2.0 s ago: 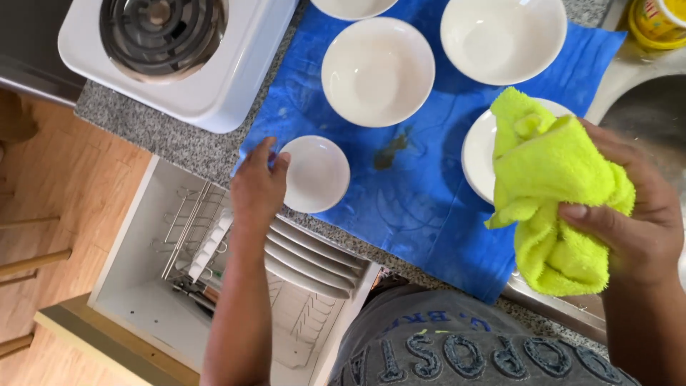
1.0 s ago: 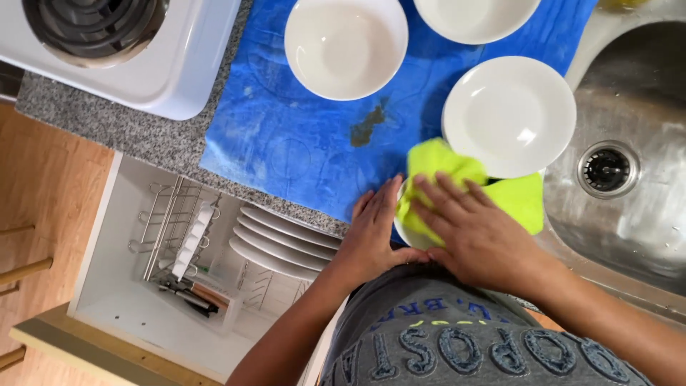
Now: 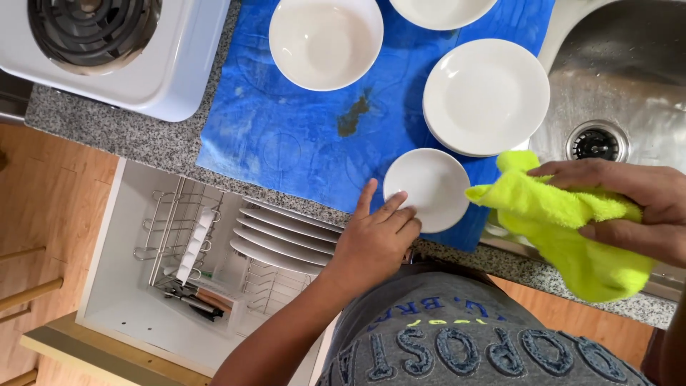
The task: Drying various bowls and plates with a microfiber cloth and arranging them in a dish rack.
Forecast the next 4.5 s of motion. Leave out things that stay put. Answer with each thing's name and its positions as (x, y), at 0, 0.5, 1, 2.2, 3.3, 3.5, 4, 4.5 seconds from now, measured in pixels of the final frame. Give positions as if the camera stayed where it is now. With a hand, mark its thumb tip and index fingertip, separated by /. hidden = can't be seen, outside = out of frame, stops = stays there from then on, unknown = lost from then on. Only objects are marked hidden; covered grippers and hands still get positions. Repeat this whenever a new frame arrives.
neon yellow microfiber cloth: (563, 223) (473, 167) (525, 164) (571, 229) (462, 145) (492, 167) (523, 185) (533, 169)
small white bowl: (427, 190) (443, 200) (256, 108) (267, 109) stops
small white bowl: hidden (426, 174) (426, 174) (463, 167) (420, 154) (292, 106) (253, 104) (346, 122)
left hand: (407, 234)/(418, 223) (419, 200)/(429, 185) (263, 141)/(265, 130) (404, 220)/(415, 212) (360, 185)/(365, 172) (274, 161)/(273, 149) (276, 146)/(269, 140) (354, 175)/(352, 156)
right hand: (582, 229)/(545, 186) (474, 203)/(471, 160) (551, 185)/(558, 128) (627, 228)/(574, 219) (471, 184)/(453, 159) (513, 183)/(521, 128) (556, 200)/(562, 130) (563, 193)/(572, 127)

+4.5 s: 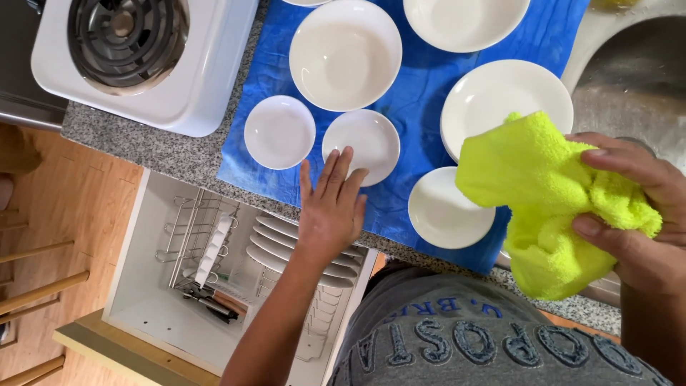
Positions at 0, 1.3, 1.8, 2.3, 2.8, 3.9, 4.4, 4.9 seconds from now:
neon yellow microfiber cloth: (549, 202) (518, 188) (536, 264) (592, 234) (496, 175) (594, 212) (485, 218) (486, 210)
small white bowl: (451, 208) (447, 206) (452, 206) (464, 231) (444, 185) (429, 87) stops
left hand: (368, 195)/(366, 176) (449, 249)/(410, 184) (441, 252)/(411, 188) (439, 241)/(440, 229) (405, 213)/(406, 192) (435, 137)/(436, 114) (440, 242)/(408, 187) (441, 243)/(412, 186)
right hand: (579, 228)/(590, 164) (475, 226)/(448, 198) (547, 271)/(506, 250) (627, 264)/(604, 213) (497, 213)/(491, 181) (610, 230)/(607, 173) (441, 236)/(426, 194) (443, 245)/(424, 218)

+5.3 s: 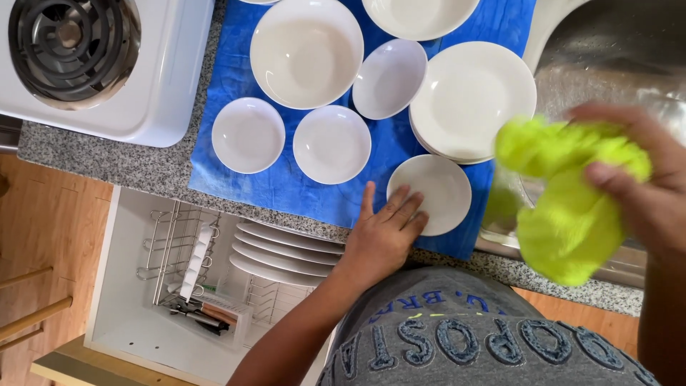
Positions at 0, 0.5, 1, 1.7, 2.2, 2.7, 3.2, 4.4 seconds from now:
neon yellow microfiber cloth: (571, 193) (425, 178) (441, 183) (531, 169) outside outside outside (675, 176)
small white bowl: (429, 194) (414, 190) (398, 185) (399, 196) stops
left hand: (417, 232)/(427, 216) (407, 213)/(414, 194) (369, 203)/(380, 184) (491, 145)/(483, 122) outside outside outside outside
right hand: (584, 179)/(573, 122) (411, 244)/(405, 206) (423, 225)/(419, 197) (592, 179)/(637, 118) outside outside outside (672, 99)/(611, 108)

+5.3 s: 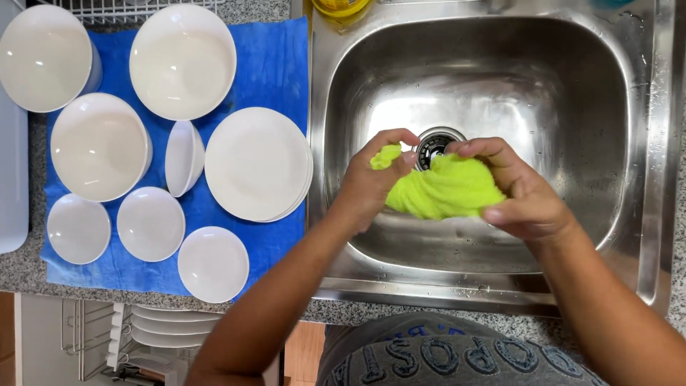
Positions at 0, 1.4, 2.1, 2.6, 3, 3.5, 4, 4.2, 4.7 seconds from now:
neon yellow microfiber cloth: (442, 187) (409, 203) (389, 192) hidden hidden hidden (411, 169) (422, 182) (312, 237)
left hand: (410, 152)/(413, 144) (444, 146)/(460, 143) (429, 169)/(436, 175) (429, 162)/(430, 168) (431, 167)/(430, 171) (436, 168)/(431, 174) (418, 136)/(422, 133) (395, 156)/(401, 135) (321, 328)/(339, 306)
right hand: (492, 210)/(464, 153) (368, 267)/(379, 276) (344, 215)/(351, 222) (349, 201)/(355, 206) (352, 195)/(353, 200) (360, 199)/(358, 203) (430, 229)/(418, 206) (429, 208)/(431, 153) (334, 235)/(327, 225)

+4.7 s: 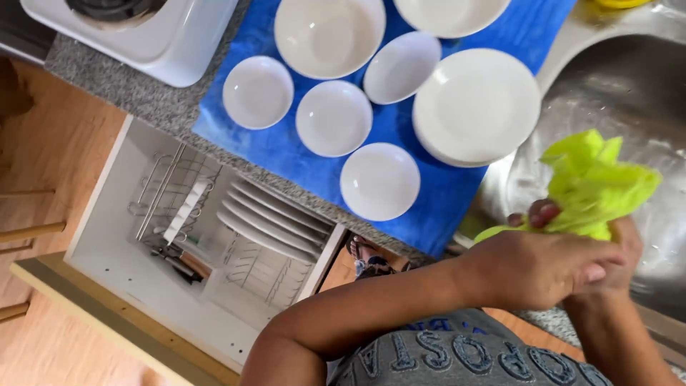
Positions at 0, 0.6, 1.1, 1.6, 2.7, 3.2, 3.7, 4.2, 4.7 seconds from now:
neon yellow microfiber cloth: (587, 191) (467, 241) (435, 199) (426, 205) (497, 100) (509, 80) (547, 112) (565, 110) (535, 112)
small white plate: (477, 105) (477, 105) (477, 105) (477, 105) (477, 105) (477, 105) (477, 105) (474, 107) (489, 115)
left hand: (589, 276)/(601, 264) (431, 281)/(446, 280) (420, 267)/(430, 262) (424, 265)/(434, 241) (437, 150)/(405, 116) (438, 155)/(408, 117) (440, 157)/(416, 110) (438, 134)/(414, 105) (440, 103)/(442, 102)
right hand: (617, 198)/(576, 189) (476, 251)/(484, 231) (453, 206)/(447, 206) (425, 198)/(424, 195) (482, 110)/(478, 58) (519, 105)/(471, 87) (571, 134)/(513, 123) (575, 113)/(572, 87) (526, 118)/(545, 61)

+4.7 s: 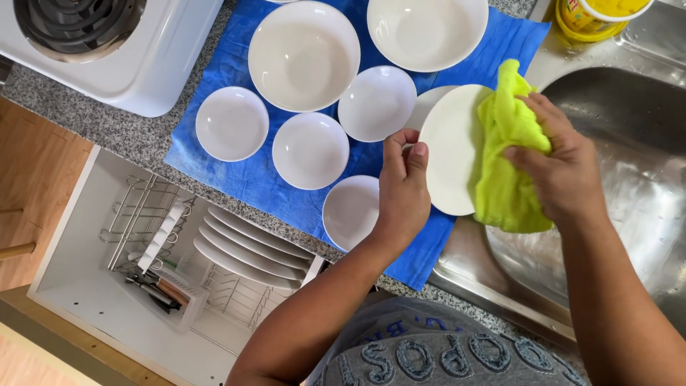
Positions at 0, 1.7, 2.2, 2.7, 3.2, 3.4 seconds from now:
neon yellow microfiber cloth: (511, 152) (437, 260) (382, 309) stops
small white plate: (467, 150) (167, 302) (203, 314) (224, 285) (230, 266) (226, 263)
left hand: (418, 144)/(420, 140) (107, 309)/(131, 283) (151, 315)/(163, 292) (211, 291)/(229, 282) (226, 273)/(239, 266) (227, 270)/(238, 263)
right hand: (503, 155)/(519, 100) (447, 248)/(456, 221) (231, 317)/(231, 296) (239, 300)/(226, 281) (255, 292)/(236, 263) (244, 291)/(226, 267)

